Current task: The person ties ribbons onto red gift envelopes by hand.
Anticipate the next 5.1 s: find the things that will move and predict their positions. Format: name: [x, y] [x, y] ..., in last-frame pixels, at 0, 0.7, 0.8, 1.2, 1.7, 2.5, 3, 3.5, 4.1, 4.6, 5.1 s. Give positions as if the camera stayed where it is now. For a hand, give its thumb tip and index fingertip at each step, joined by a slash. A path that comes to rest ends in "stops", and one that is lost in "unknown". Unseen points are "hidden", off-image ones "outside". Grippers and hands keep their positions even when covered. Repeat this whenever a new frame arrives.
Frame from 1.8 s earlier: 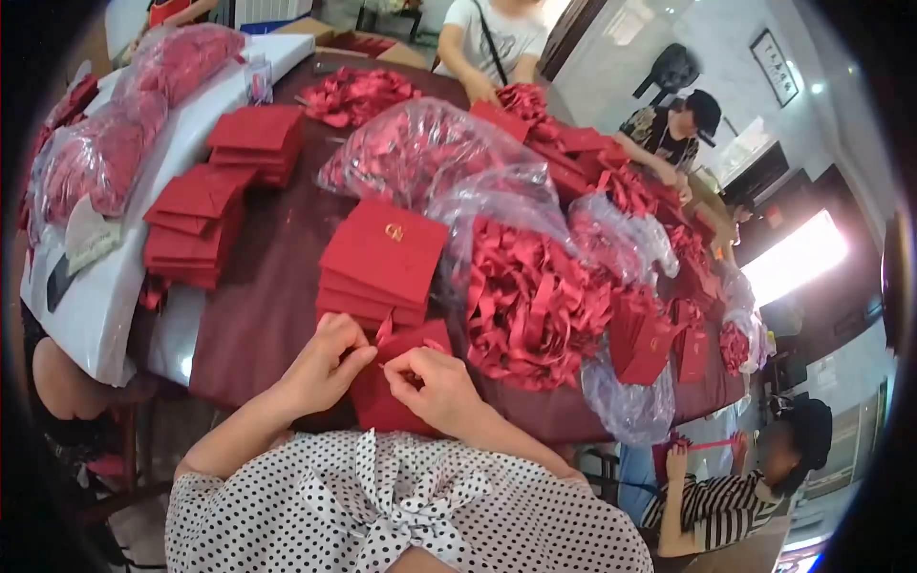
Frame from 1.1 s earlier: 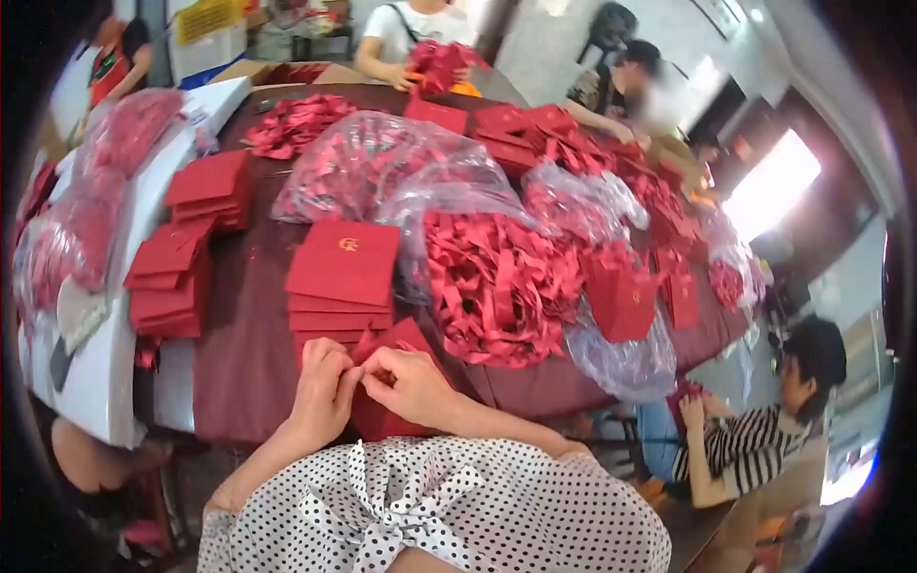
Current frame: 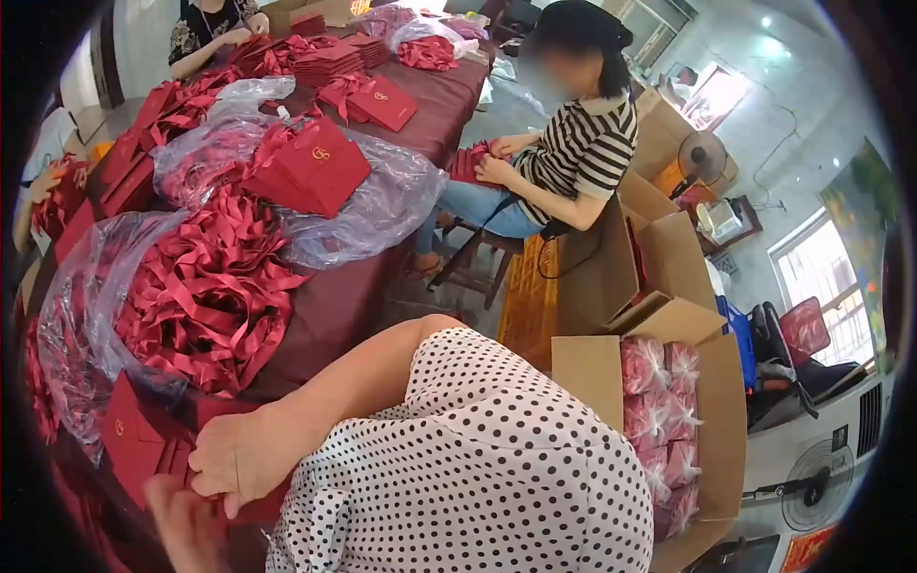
red paper gift bag with gold logo: [251, 458] [221, 465] [216, 466] [221, 519] [225, 483] [238, 475] [247, 480] [244, 480] [240, 485] [245, 484] [246, 502]
red satin ribbon: hidden hidden hidden hidden hidden [179, 431] [193, 438] [189, 438] [186, 444] [194, 440] [194, 459]
red satin ribbon: hidden hidden hidden hidden hidden hidden [243, 386] [285, 378] [257, 403] [224, 396] [219, 469]
left hand: [199, 504]/[188, 474] [183, 518]/[187, 495] [170, 508]/[178, 491] [137, 520]/[143, 515] [178, 517]/[161, 504] [209, 482]/[203, 486] [220, 479]/[218, 477] [217, 475]/[215, 470] [213, 478]/[214, 479] [213, 480]/[213, 481] [222, 488]/[219, 485]
right hand: [235, 505]/[223, 476] [244, 527]/[222, 490] [235, 530]/[214, 487] [202, 525]/[185, 479] [168, 450]/[161, 465] [225, 301]/[217, 297] [250, 381]/[236, 370] [300, 378]/[285, 370] [276, 393]/[262, 392] [227, 413]/[227, 404] [223, 466]/[217, 462]

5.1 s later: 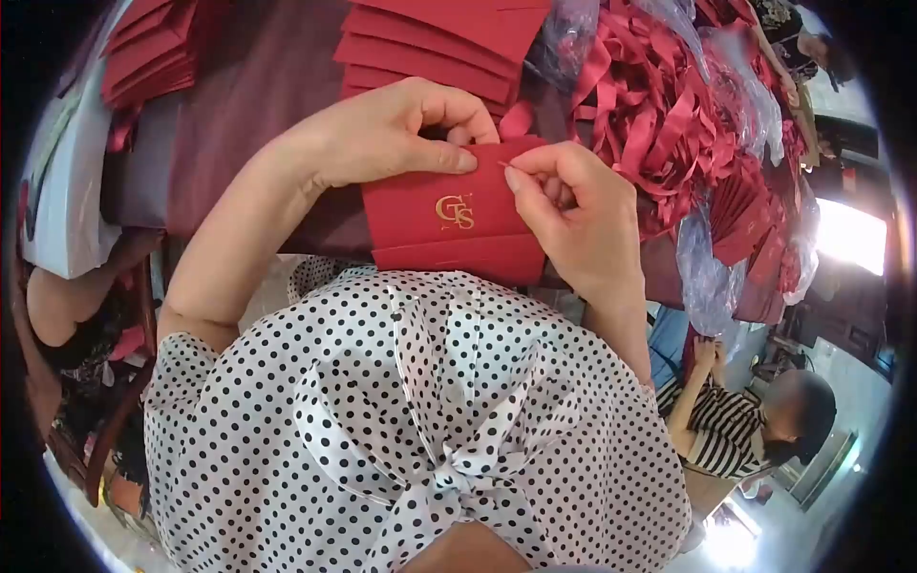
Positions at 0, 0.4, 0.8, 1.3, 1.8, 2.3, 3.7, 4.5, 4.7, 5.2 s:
red paper gift bag with gold logo: [457, 212] [446, 213] [460, 228] [442, 233] [483, 225] [443, 205] [476, 219] [445, 230] [439, 229] [445, 223]
red satin ribbon: [516, 120] [500, 123] [511, 124] [513, 131] [553, 129] [494, 99] hidden [537, 138] [526, 134] [521, 134]
red satin ribbon: [510, 166] [488, 167] [487, 173] [488, 190] [481, 118] [587, 231] [471, 127] [471, 129] [458, 124] [453, 121]
left hand: [474, 170]/[471, 159] [475, 167]/[467, 149] [471, 153]/[471, 142] [471, 172]/[468, 158] [452, 192]/[452, 145] [443, 182]/[401, 157] [446, 155]/[436, 178] [451, 151]/[448, 165] [450, 145]/[437, 143] [409, 154]/[421, 155]
right hand: [517, 174]/[527, 166] [522, 179]/[527, 172] [503, 161]/[515, 155] [487, 190]/[509, 164] [507, 181]/[518, 149] [632, 354]/[651, 328] [504, 164]/[499, 149] [456, 183]/[465, 177] [452, 184]/[462, 175] [451, 178]/[459, 173]

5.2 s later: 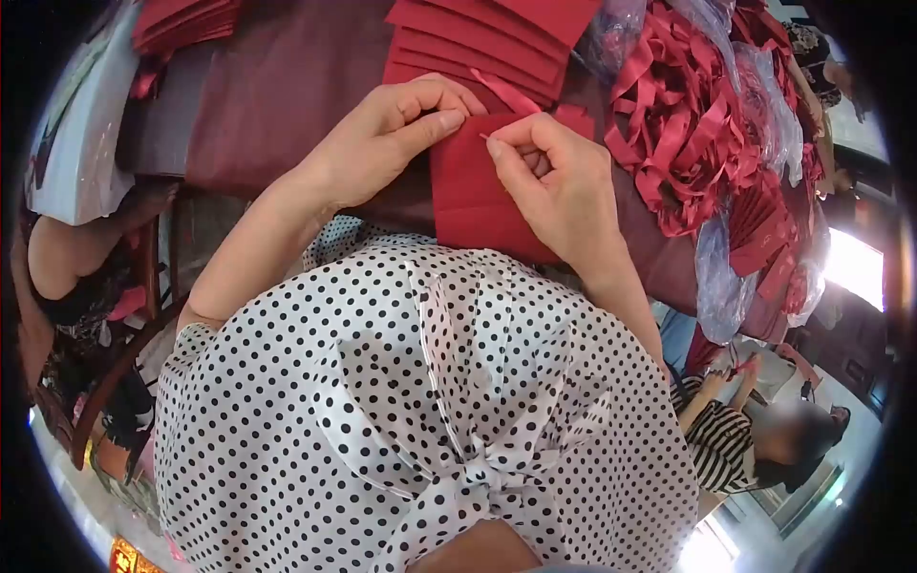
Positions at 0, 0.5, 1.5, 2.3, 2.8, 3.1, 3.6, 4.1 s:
red paper gift bag with gold logo: [487, 193] [482, 196] [511, 199] [563, 181] [745, 268] [771, 276] [764, 260] [769, 266]
red paper gift bag with gold logo: [513, 11] [513, 11] [513, 11] [513, 11] [513, 11] [513, 11] [513, 11] outside
red satin ribbon: [573, 117] [576, 122] [636, 150] [666, 149] hidden hidden hidden hidden
red satin ribbon: [509, 95] [510, 95] [516, 179] [560, 127] [796, 261] hidden hidden hidden
left hand: [461, 119]/[471, 124] [469, 147]/[464, 143] [486, 170]/[494, 151] [520, 13]/[537, 8] [512, 177]/[514, 183] [510, 186]/[509, 191] [469, 53]/[459, 47] outside
right hand: [499, 150]/[508, 146] [493, 163]/[508, 158] [522, 199]/[557, 192] [550, 271]/[583, 260] [743, 262]/[757, 275] [800, 258]/[800, 278] [780, 255]/[801, 263] [710, 205]/[722, 200]

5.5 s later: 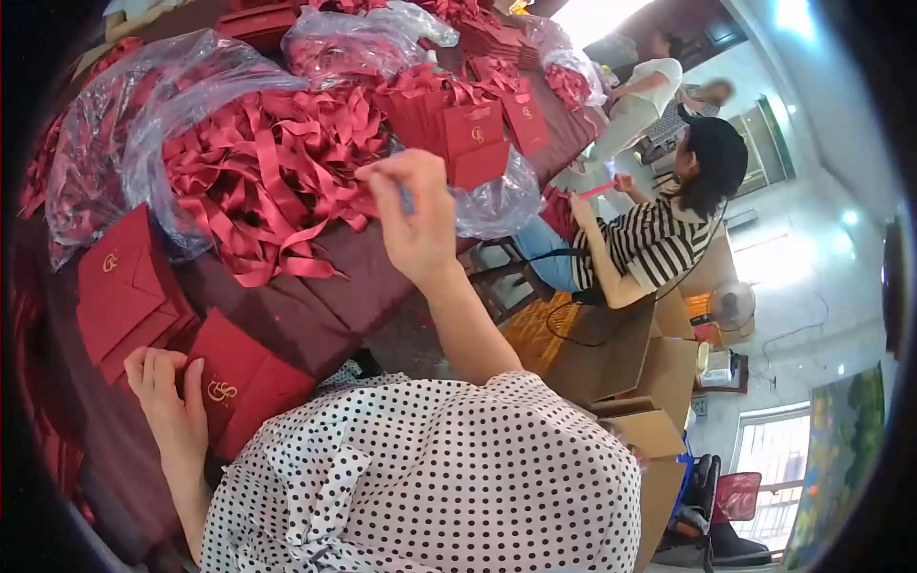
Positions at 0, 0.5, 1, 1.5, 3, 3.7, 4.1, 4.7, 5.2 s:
red paper gift bag with gold logo: [241, 384] [239, 396] [233, 386] [229, 397] [239, 409] [258, 370] [230, 401] [244, 388] [219, 368]
red satin ribbon: [351, 183] [281, 260] [288, 279] [202, 352] [279, 281] [207, 326] [231, 345] [162, 375] [150, 331]
left hand: [193, 357]/[182, 358] [188, 362]/[180, 363] [189, 369]/[184, 369] [191, 371]/[193, 370] [183, 373]/[191, 367] [130, 410]/[125, 408] [192, 407]/[182, 408] [209, 377]/[182, 394] [189, 405]/[187, 411]
right hand: [362, 200]/[364, 193] [196, 353]/[192, 341] [214, 366]/[218, 355] [212, 356]/[213, 351] [220, 379]/[210, 355] [230, 384]/[218, 351] [256, 360]/[227, 319] [238, 372]/[221, 366] [197, 381]/[190, 368]

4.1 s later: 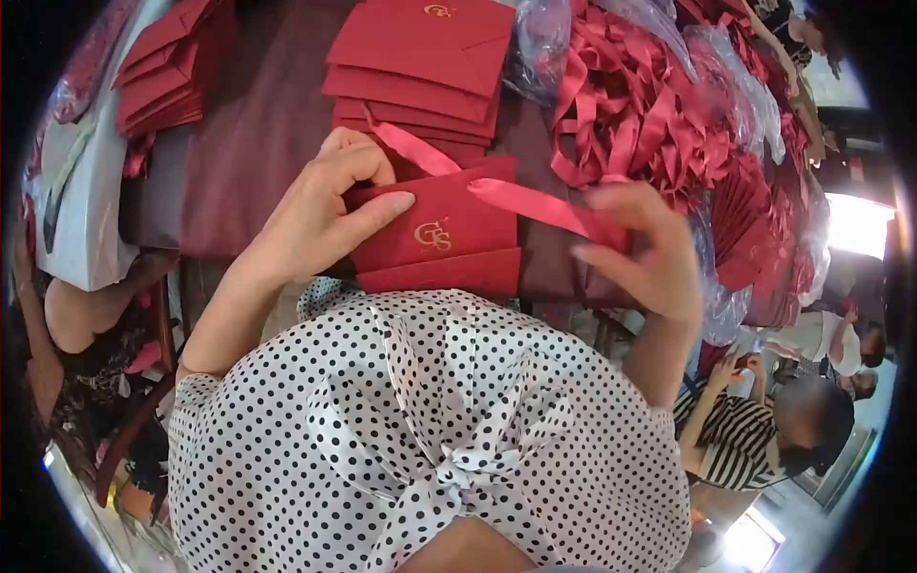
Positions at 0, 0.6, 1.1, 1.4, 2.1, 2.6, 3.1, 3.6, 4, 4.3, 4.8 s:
red paper gift bag with gold logo: [436, 233] [472, 245] [465, 205] [445, 237] [444, 247] [425, 276] [424, 250] [459, 162] [456, 259] [460, 226] [525, 193]
red satin ribbon: [523, 202] [470, 155] [452, 99] [421, 133] [426, 147] [462, 188] [422, 146] [508, 79] [459, 205] [420, 170] [398, 168]
left hand: [407, 204]/[391, 192] [469, 202]/[419, 184] [415, 201]/[399, 202] [401, 172]/[417, 179] [411, 176]/[429, 188] [422, 188]/[414, 192] [388, 211]/[395, 210] [408, 209]/[401, 201] [372, 182]/[364, 170] [389, 135]/[390, 128] [242, 190]/[282, 189]
right hand: [534, 239]/[544, 180] [573, 250]/[579, 231] [452, 192]/[454, 173] [462, 187]/[462, 177] [459, 195]/[457, 181] [455, 208]/[458, 201] [415, 220]/[433, 190] [452, 250]/[468, 215] [478, 310]/[446, 277] [488, 307]/[481, 288] [445, 322]/[505, 248]

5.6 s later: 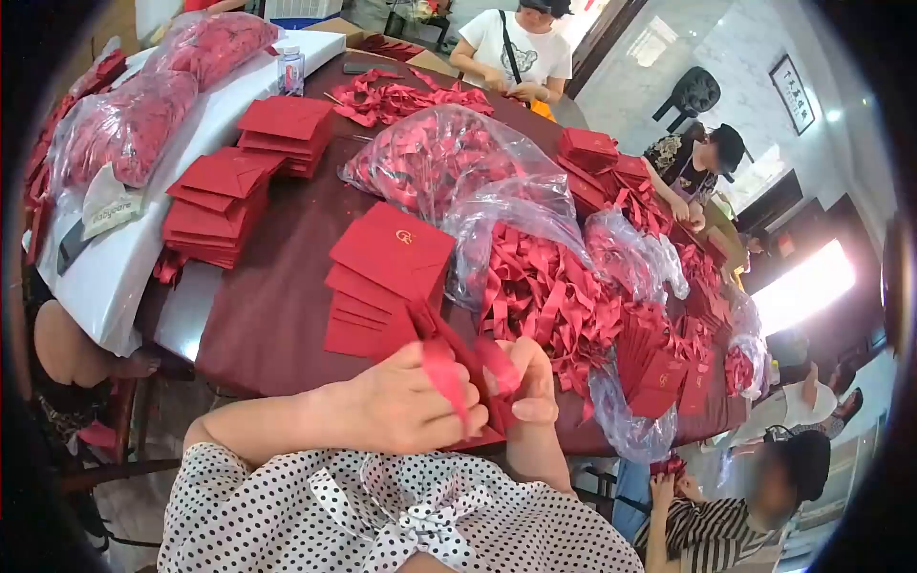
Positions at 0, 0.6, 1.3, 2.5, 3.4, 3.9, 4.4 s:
red paper gift bag with gold logo: [461, 380] [362, 379] [408, 403] [388, 387] [386, 399] [390, 399] [404, 391]
red satin ribbon: [451, 372] [367, 294] [409, 327] [396, 311] [392, 319] [409, 325] [428, 323]
red satin ribbon: hidden hidden [527, 400] [512, 343] [497, 362] [523, 361] [450, 368]
left hand: [452, 422]/[472, 402] [389, 363]/[387, 350] [419, 353]/[415, 347] [399, 343]/[400, 350] [408, 356]/[400, 359] [404, 371]/[400, 375] [377, 344]/[387, 320]
right hand: [522, 407]/[516, 373] [521, 386]/[521, 386] [530, 411]/[526, 399] [427, 362]/[429, 355] [422, 367]/[420, 361] [416, 376]/[427, 359] [436, 384]/[445, 367]

